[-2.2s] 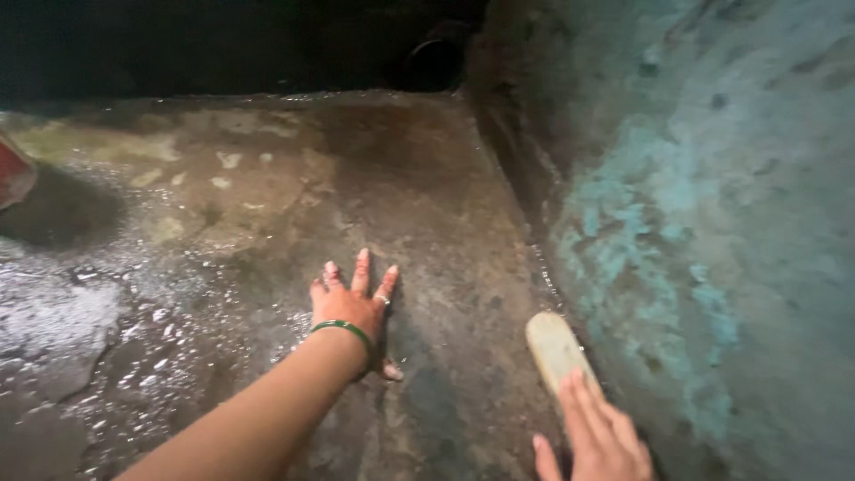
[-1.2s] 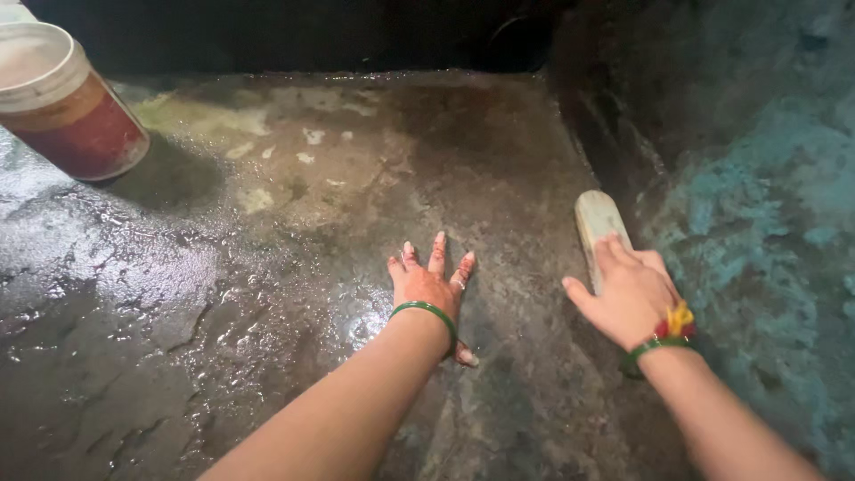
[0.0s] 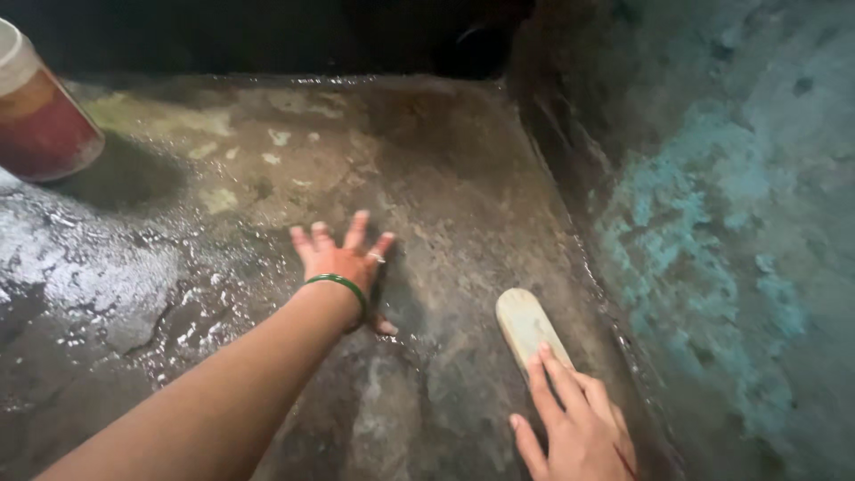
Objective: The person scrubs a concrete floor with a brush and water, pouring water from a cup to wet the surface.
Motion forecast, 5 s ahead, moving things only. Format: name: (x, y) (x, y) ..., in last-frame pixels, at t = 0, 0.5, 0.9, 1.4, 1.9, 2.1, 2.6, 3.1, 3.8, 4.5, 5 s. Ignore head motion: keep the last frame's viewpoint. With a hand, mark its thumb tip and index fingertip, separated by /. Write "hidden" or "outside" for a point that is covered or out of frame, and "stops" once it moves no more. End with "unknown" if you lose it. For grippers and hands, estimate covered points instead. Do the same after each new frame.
oval wooden scrub brush: (538, 345) (496, 248) (447, 273) (417, 228) (353, 195) (270, 138) (189, 104) (182, 115) (183, 100) (195, 109) (195, 109)
red and white plastic cup: (35, 110) (35, 110) (35, 110) (35, 110) (35, 110) (35, 110) (35, 110) (35, 110) (35, 110) (312, 30) (240, 38)
left hand: (390, 339)/(389, 233) (411, 362)/(395, 250) (391, 358)/(378, 248) (379, 372)/(369, 263) (206, 179)/(227, 61) (104, 98)/(179, 4) (206, 143)/(258, 55) (154, 130)/(190, 93) (14, 90)/outside (243, 53)/(253, 59) (202, 98)/(225, 92)
right hand: (518, 416)/(535, 356) (480, 301)/(488, 257) (439, 344)/(439, 300) (419, 297)/(410, 248) (367, 193)/(387, 153) (312, 138)/(339, 102) (261, 116)/(293, 95) (238, 187)/(237, 143) (226, 179)/(243, 126) (339, 111)/(322, 106) (320, 136)/(308, 130)

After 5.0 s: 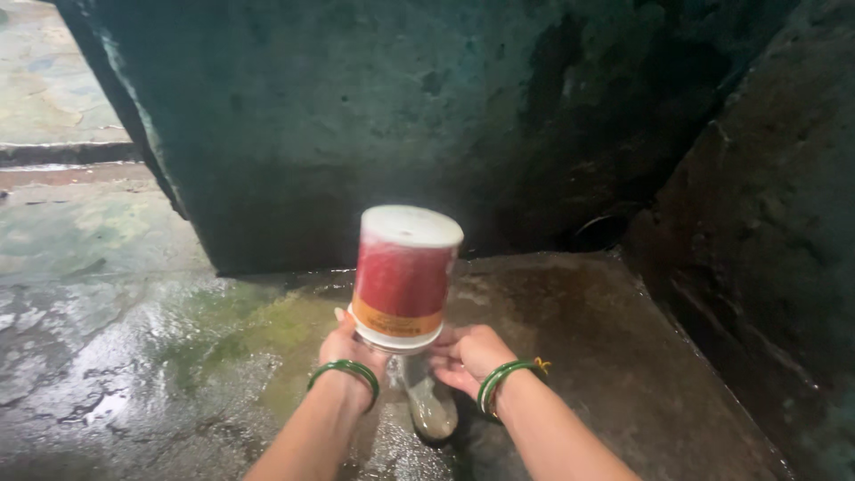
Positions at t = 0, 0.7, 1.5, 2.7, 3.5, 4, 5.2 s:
oval wooden scrub brush: (427, 394) (427, 394) (427, 394) (354, 372) (340, 378) (338, 382) (550, 377)
red and white plastic cup: (405, 277) outside outside outside stops
left hand: (344, 312)/(362, 301) (79, 371)/(74, 362) outside (315, 471)/(340, 351) (311, 464)/(337, 353) (309, 473)/(334, 357) (308, 472)/(334, 355)
right hand: (451, 348)/(437, 338) (346, 355)/(340, 343) outside (374, 430)/(382, 365) (365, 430)/(374, 366) (362, 432)/(371, 368) (542, 407)/(556, 369)

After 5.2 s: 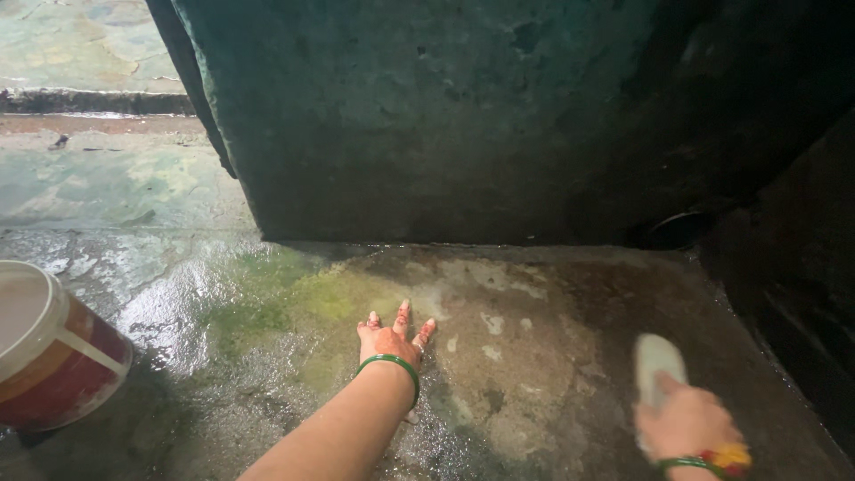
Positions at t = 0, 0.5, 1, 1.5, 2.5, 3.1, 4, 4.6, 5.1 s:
oval wooden scrub brush: (661, 381) (582, 353) (526, 341) (591, 353) (522, 339) (482, 333) (584, 337) (456, 323) (592, 312)
left hand: (405, 422)/(432, 318) (405, 425)/(434, 319) (402, 428)/(429, 320) (398, 423)/(429, 317) (398, 420)/(428, 315) (400, 420)/(427, 314) (397, 419)/(425, 313) (399, 412)/(420, 308) (400, 399)/(416, 297)
right hand: (639, 408)/(659, 372) (567, 386)/(582, 354) (523, 373)/(524, 347) (573, 383)/(599, 367) (529, 381)/(528, 343) (482, 373)/(488, 332) (584, 381)/(593, 346) (459, 365)/(458, 328) (578, 342)/(624, 337)

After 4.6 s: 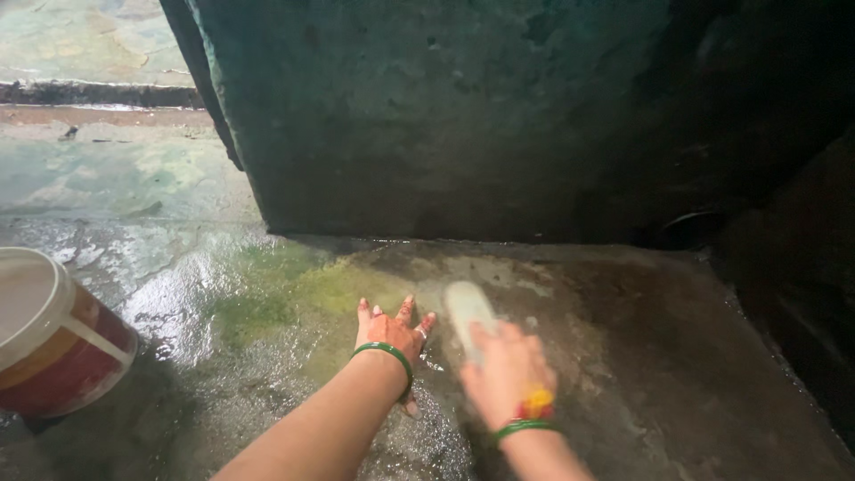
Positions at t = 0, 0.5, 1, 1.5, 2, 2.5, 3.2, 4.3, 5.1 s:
oval wooden scrub brush: (474, 326) (615, 317) (667, 313) (400, 274) (514, 283) (486, 278) (329, 286) (532, 297) (554, 308)
left hand: (412, 414)/(435, 307) (413, 401)/(432, 296) (413, 394)/(429, 289) (386, 385)/(377, 289) (300, 397)/(287, 289) (308, 395)/(278, 287) (308, 397)/(272, 291) (293, 408)/(256, 292) (317, 404)/(280, 287)
right hand: (474, 368)/(474, 329) (597, 347)/(646, 344) (650, 341)/(690, 338) (407, 308)/(403, 279) (496, 316)/(516, 297) (472, 316)/(492, 297) (339, 330)/(331, 294) (512, 321)/(533, 299) (541, 337)/(555, 304)

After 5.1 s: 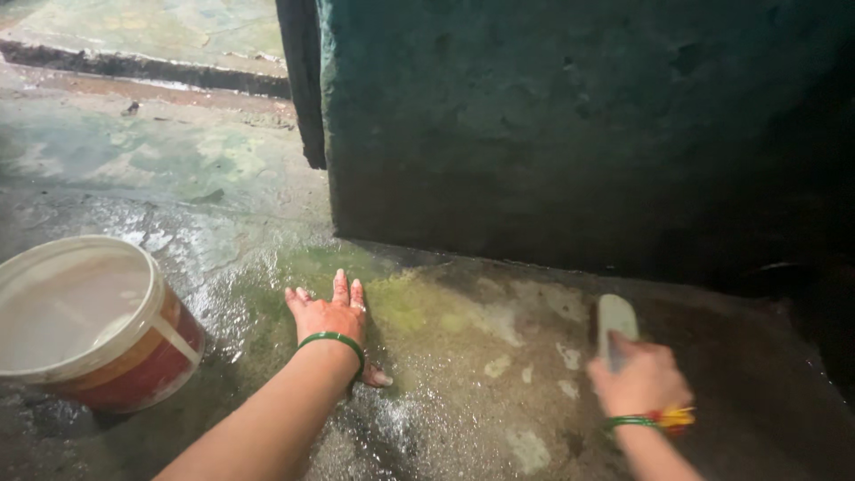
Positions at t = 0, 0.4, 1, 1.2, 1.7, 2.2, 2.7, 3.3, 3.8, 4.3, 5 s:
oval wooden scrub brush: (617, 338) (420, 312) (416, 302) (414, 260) (493, 281) (301, 301) (364, 273) (257, 273) (153, 231) (188, 268) (181, 280)
left hand: (381, 396)/(355, 277) (387, 379)/(359, 283) (371, 374)/(367, 283) (403, 340)/(389, 265) (372, 311)/(376, 226) (218, 358)/(213, 301) (224, 346)/(156, 282) (230, 360)/(169, 284) (242, 352)/(182, 283) (204, 349)/(166, 288) outside
right hand: (600, 365)/(617, 335) (422, 361)/(422, 317) (412, 333)/(418, 299) (437, 308)/(417, 264) (506, 318)/(491, 275) (313, 356)/(302, 301) (387, 313)/(367, 270) (304, 322)/(275, 284) (196, 277)/(168, 246) (239, 307)/(196, 275) outside

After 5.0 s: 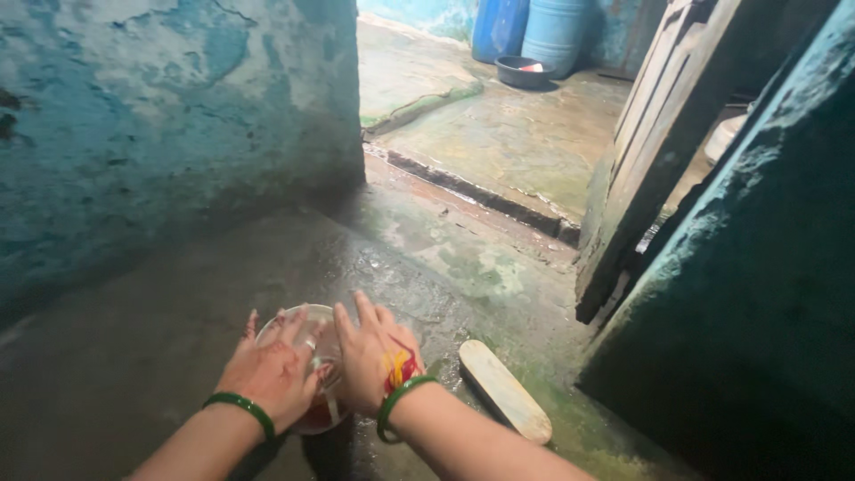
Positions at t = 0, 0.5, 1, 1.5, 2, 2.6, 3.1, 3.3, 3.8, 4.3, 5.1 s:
red and white plastic cup: (307, 366) (322, 326) (216, 166) outside hidden hidden hidden hidden hidden hidden hidden
left hand: (323, 371)/(315, 325) (323, 357)/(320, 364) (232, 218)/(229, 226) outside unknown
right hand: (342, 378)/(342, 304) (356, 354)/(344, 326) (252, 211)/(229, 163) outside unknown

